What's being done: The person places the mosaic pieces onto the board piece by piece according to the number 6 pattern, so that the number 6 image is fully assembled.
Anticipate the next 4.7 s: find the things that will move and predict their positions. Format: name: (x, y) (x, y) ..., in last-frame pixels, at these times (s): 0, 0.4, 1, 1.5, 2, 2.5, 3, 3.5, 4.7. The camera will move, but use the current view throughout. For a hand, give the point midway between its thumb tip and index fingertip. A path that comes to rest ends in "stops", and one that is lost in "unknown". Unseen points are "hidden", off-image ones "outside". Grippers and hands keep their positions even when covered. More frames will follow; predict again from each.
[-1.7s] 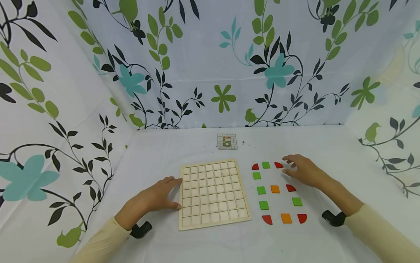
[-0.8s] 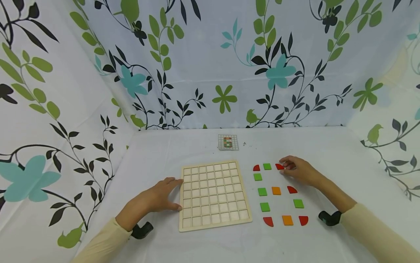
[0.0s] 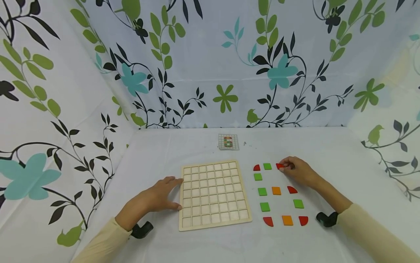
red quarter-circle tile: (280, 166) (281, 165) (273, 161) (258, 161) (242, 166) (231, 168) (222, 171) (220, 173) (218, 174)
right hand: (274, 167) (275, 166) (268, 163) (253, 162) (237, 167) (226, 169) (217, 172) (214, 174) (212, 175)

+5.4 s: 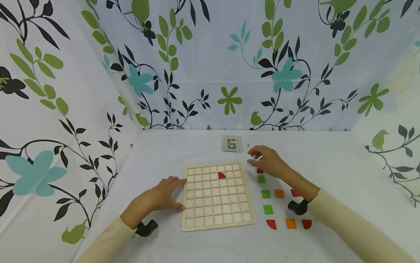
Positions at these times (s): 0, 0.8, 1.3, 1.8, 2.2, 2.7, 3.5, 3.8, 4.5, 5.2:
green square tile: (271, 169) (271, 169) (271, 169) (271, 170) (267, 168) (254, 163) (225, 170) (219, 173) (215, 176) (214, 176)
right hand: (243, 158) (266, 165) (265, 169) (265, 169) (262, 168) (250, 163) (221, 170) (214, 173) (210, 176) (208, 178)

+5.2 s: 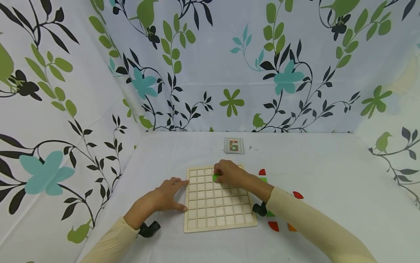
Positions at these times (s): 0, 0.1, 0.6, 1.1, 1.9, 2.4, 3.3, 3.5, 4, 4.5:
red quarter-circle tile: (262, 172) (262, 172) (262, 172) (262, 172) (262, 172) (263, 171) (255, 168) (246, 168) (228, 169) (214, 173)
right hand: (210, 179) (210, 179) (210, 177) (231, 163) (259, 168) (258, 171) (250, 168) (242, 168) (223, 169) (210, 172)

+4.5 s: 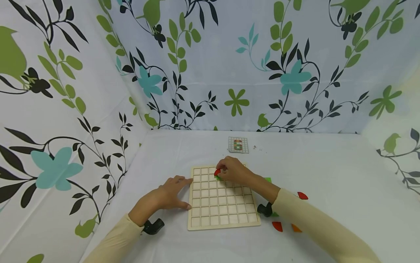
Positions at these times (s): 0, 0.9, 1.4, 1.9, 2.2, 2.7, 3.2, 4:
right hand: (213, 172) (208, 179) (207, 178) (208, 178) (216, 171) (243, 164) (261, 175) (262, 181)

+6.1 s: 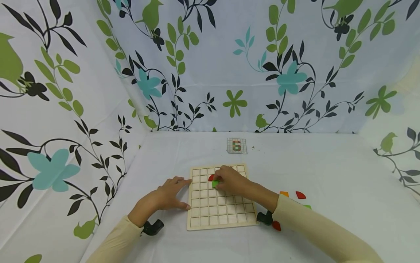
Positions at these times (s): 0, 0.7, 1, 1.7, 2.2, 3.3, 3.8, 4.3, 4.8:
red quarter-circle tile: (301, 195) (301, 195) (301, 195) (301, 195) (301, 195) (301, 195) (300, 194) (292, 187) (264, 184)
right hand: (210, 185) (206, 185) (205, 185) (205, 186) (234, 178) (294, 194) (292, 195) (284, 189) (257, 186)

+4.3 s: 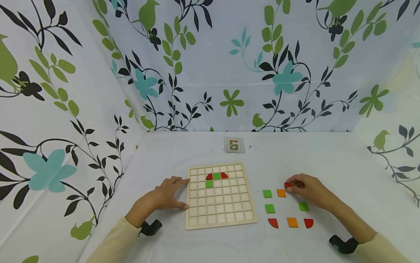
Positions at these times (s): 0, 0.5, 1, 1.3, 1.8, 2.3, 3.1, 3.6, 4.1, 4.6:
red quarter-circle tile: (288, 185) (261, 182) (236, 185) (231, 187) (228, 188) stops
right hand: (280, 187) (255, 184) (229, 188) (224, 189) (222, 191) (219, 193) (245, 178) (271, 184) (274, 192) (274, 192)

